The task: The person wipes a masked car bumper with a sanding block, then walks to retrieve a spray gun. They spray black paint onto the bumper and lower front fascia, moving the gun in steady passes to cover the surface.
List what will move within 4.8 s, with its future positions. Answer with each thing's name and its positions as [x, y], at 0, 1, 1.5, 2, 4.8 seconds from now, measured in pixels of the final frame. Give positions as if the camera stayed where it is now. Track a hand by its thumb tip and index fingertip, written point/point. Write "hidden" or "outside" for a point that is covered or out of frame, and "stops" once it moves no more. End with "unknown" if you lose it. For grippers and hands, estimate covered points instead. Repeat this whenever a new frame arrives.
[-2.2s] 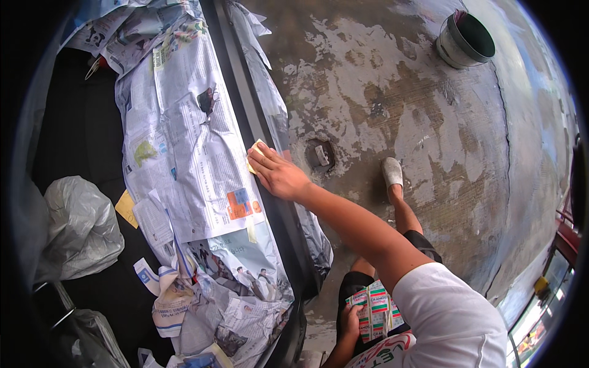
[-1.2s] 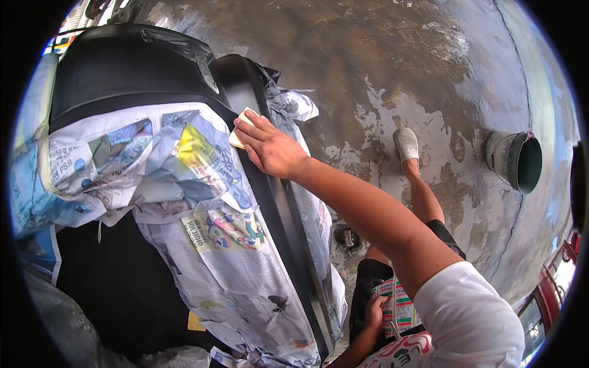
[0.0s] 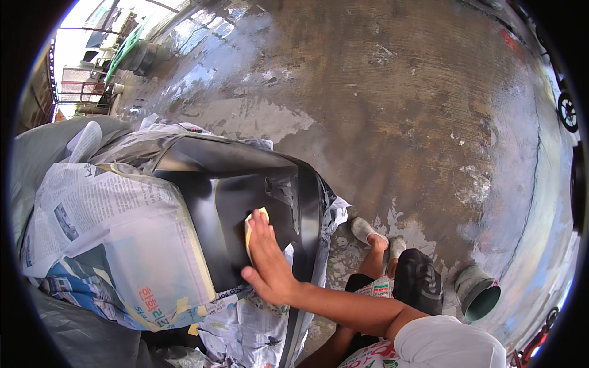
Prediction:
yellow folded wiping pad: [255, 230] hidden hidden hidden [307, 174]
red, green and white plastic packet: [377, 290] hidden hidden [346, 236] [408, 200]
left hand: [365, 302]/[368, 298] [261, 168]/[247, 164] [273, 160]/[262, 156] [274, 138]/[266, 131] [396, 209]/[396, 208]
right hand: [237, 267]/[245, 217] [189, 171]/[190, 168] [210, 194]/[199, 179] [211, 185]/[210, 184] [296, 165]/[296, 173]

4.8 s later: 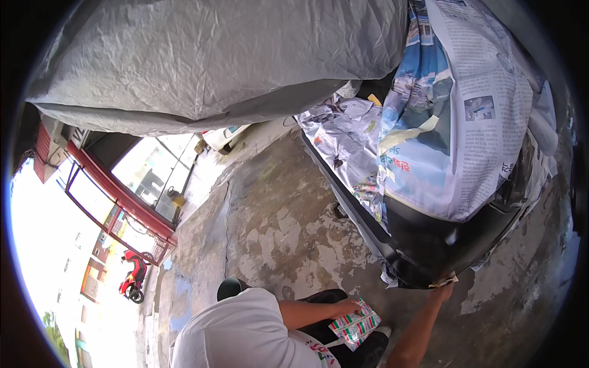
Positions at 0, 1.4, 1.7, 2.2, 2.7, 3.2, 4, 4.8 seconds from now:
red, green and white plastic packet: [355, 323] outside outside hidden hidden hidden hidden hidden
left hand: [360, 312]/[361, 312] outside outside unknown

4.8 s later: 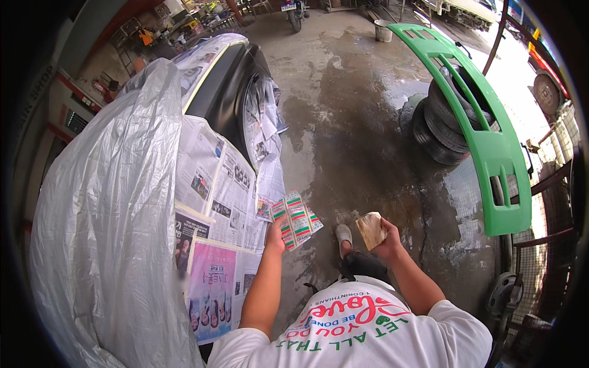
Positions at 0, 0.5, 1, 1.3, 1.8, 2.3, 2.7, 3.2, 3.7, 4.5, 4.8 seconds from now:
yellow folded wiping pad: [371, 230] [223, 105] [216, 81] [234, 54] [237, 73] [228, 104] [250, 88] [267, 77] [265, 61] [253, 41] [265, 22]
red, green and white plastic packet: [296, 220] [265, 200] [258, 151] [263, 135] [265, 151] [265, 144] [265, 138] [270, 116] [276, 102] [277, 55] [258, 35]
left hand: [283, 215]/[287, 211] [255, 200]/[262, 197] [247, 151]/[254, 152] [253, 135]/[260, 137] [256, 149]/[262, 154] [250, 185]/[255, 190] [257, 134]/[261, 139] [266, 114]/[268, 121] [270, 99]/[273, 106] [271, 55]/[274, 57] [257, 35]/[256, 37]
right hand: [379, 218]/[366, 216] [224, 110]/[222, 109] [210, 89]/[209, 80] [229, 58]/[231, 53] [228, 76]/[236, 73] [217, 108]/[225, 102] unknown

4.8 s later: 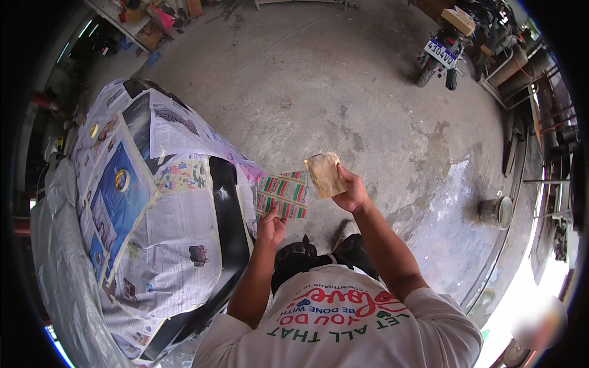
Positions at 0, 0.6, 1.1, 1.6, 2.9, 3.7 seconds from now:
yellow folded wiping pad: [326, 175] [338, 48] [317, 49] [375, 67] [288, 14] [199, 34]
red, green and white plastic packet: [283, 195] [312, 57] [320, 57] [387, 72] [270, 16] [188, 32]
left hand: [275, 207]/[273, 199] [306, 64]/[302, 61] [337, 50]/[322, 60] [395, 72]/[393, 77] [281, 9]/[275, 13] [192, 31]/[189, 32]
right hand: [339, 164]/[321, 162] [333, 50]/[328, 47] [322, 54]/[318, 58] [381, 66]/[378, 71] [280, 17]/[278, 21] [192, 33]/[190, 37]

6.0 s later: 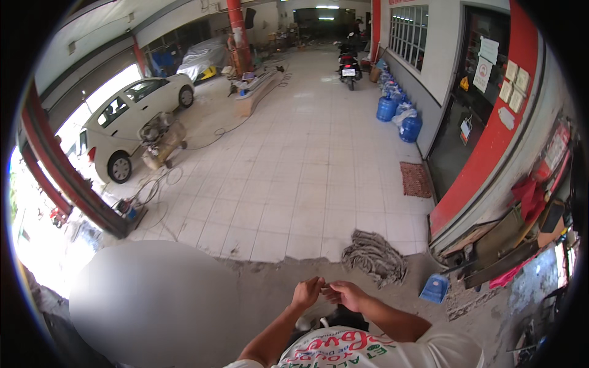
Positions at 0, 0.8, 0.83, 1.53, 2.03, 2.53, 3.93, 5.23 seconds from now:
left hand: [323, 285]/[322, 286] [257, 186]/[256, 190] [259, 180]/[259, 184] [272, 102]/[271, 105] [268, 96]/[267, 99] [280, 69]/[279, 71] [289, 58]/[288, 59] [289, 51]/[289, 52]
right hand: [338, 291]/[333, 294] [294, 110]/[295, 111] [294, 109]/[295, 111] [321, 120]/[324, 122] [293, 78]/[295, 80] [314, 82]/[315, 84] [305, 48]/[306, 48] [300, 44]/[300, 45]

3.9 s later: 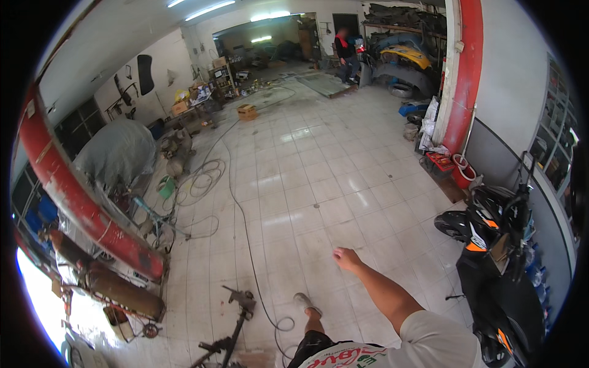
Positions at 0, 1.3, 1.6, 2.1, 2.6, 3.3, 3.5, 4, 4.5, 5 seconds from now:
metal spray gun with cup: hidden hidden hidden [196, 103] [196, 103] [196, 103] [195, 105] [194, 101] [203, 99] [214, 98]
left hand: outside [226, 181]/[226, 187] [213, 133]/[214, 135] [218, 143]/[218, 147] [206, 118]/[206, 119] [208, 125]/[208, 127] [210, 122]/[210, 123] [220, 118]/[221, 119] [216, 111]/[216, 114] [224, 115]/[223, 118]
right hand: [331, 255]/[333, 254] [249, 137]/[250, 137] [274, 146]/[276, 146] [239, 115]/[240, 116] [217, 108]/[218, 109] [200, 112]/[200, 111] [200, 115]/[200, 115] [199, 111]/[198, 111] [207, 111]/[206, 112] [222, 108]/[220, 110]

